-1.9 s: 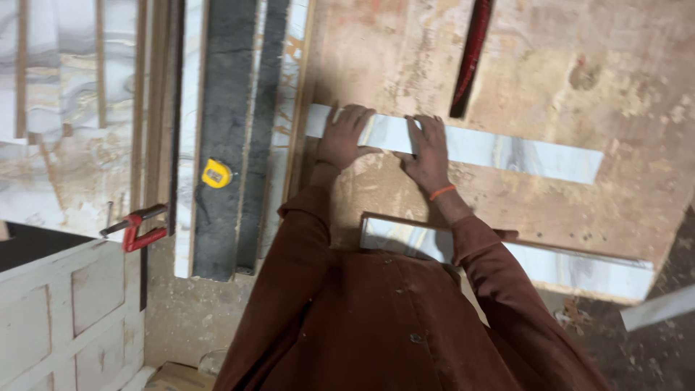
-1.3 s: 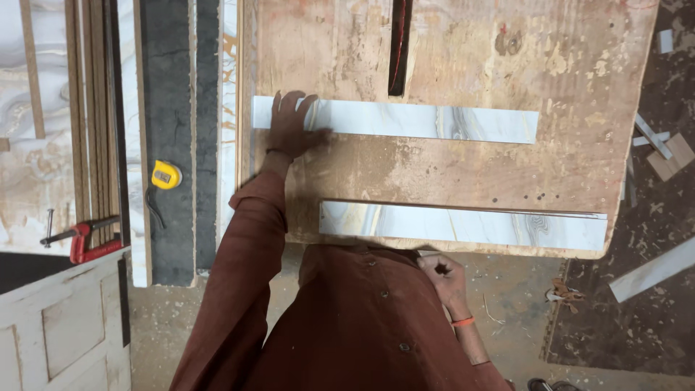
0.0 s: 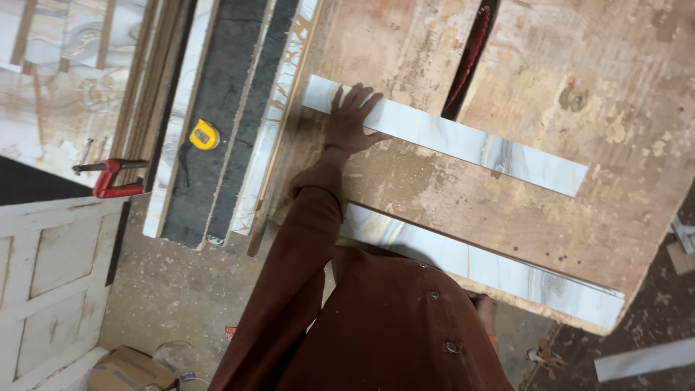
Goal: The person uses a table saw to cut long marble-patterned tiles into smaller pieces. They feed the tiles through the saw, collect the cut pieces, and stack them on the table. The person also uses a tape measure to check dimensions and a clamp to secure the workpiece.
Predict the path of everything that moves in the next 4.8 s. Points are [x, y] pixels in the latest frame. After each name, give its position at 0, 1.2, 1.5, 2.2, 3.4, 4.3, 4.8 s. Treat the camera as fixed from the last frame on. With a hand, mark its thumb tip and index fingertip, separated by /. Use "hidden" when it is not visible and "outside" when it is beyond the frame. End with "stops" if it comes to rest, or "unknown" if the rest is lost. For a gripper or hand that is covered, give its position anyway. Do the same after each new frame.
long white marble-patterned strip: [445, 136] [445, 137] [445, 139] [454, 143] [485, 192] stops
long wooden saw fence: [290, 114] [290, 114] [290, 114] [290, 114] [290, 114] [295, 75] [339, 86]
left hand: [390, 138]/[380, 93] [396, 140]/[386, 95] [393, 145]/[384, 100] [395, 152]/[386, 108] [278, 147]/[261, 134] [176, 19]/[124, 15] [337, 138]/[299, 138]
right hand: [479, 287]/[471, 280] [480, 263]/[471, 248] [484, 278]/[476, 262] [496, 278]/[495, 259] [439, 263]/[434, 264] [309, 109]/[329, 107] [340, 134]/[362, 125]

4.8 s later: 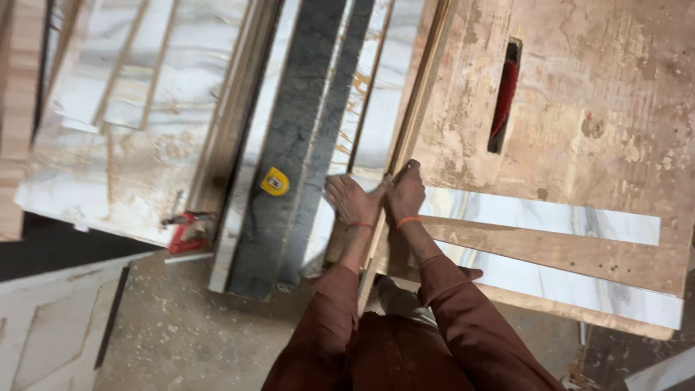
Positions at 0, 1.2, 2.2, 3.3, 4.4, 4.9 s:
long wooden saw fence: [408, 130] [411, 110] [402, 108] [430, 104] hidden hidden
left hand: [388, 179]/[351, 181] [375, 201]/[355, 181] [390, 188]/[373, 157] [368, 180]/[361, 153] unknown
right hand: [387, 175]/[408, 166] [365, 174]/[382, 173] [374, 149]/[397, 137] [475, 262]/[470, 247] [412, 358]/[411, 356] [426, 382]/[429, 382]

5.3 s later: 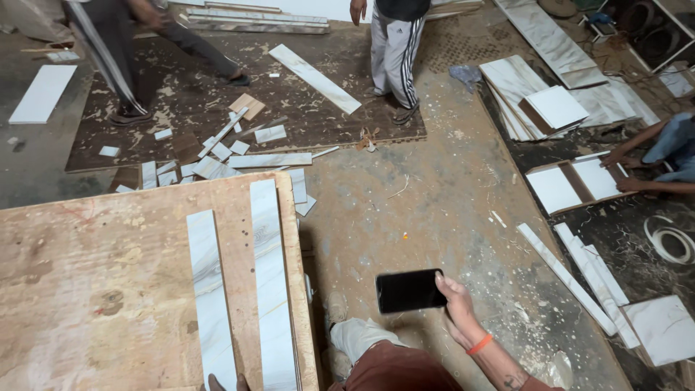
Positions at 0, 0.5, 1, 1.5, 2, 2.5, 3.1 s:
long white marble-patterned strip: [214, 310] [214, 311] [217, 316] [216, 321] [216, 327] [216, 333] [214, 336]
black smartphone: [412, 290] [362, 336] [351, 336] [354, 345] [350, 353] [358, 314] [365, 314]
right hand: [437, 278]/[423, 279] [382, 345]/[343, 326] [356, 304]/[322, 325] [357, 311]/[323, 334] [356, 317]/[321, 339] [371, 283]/[332, 305] [378, 285]/[343, 300]

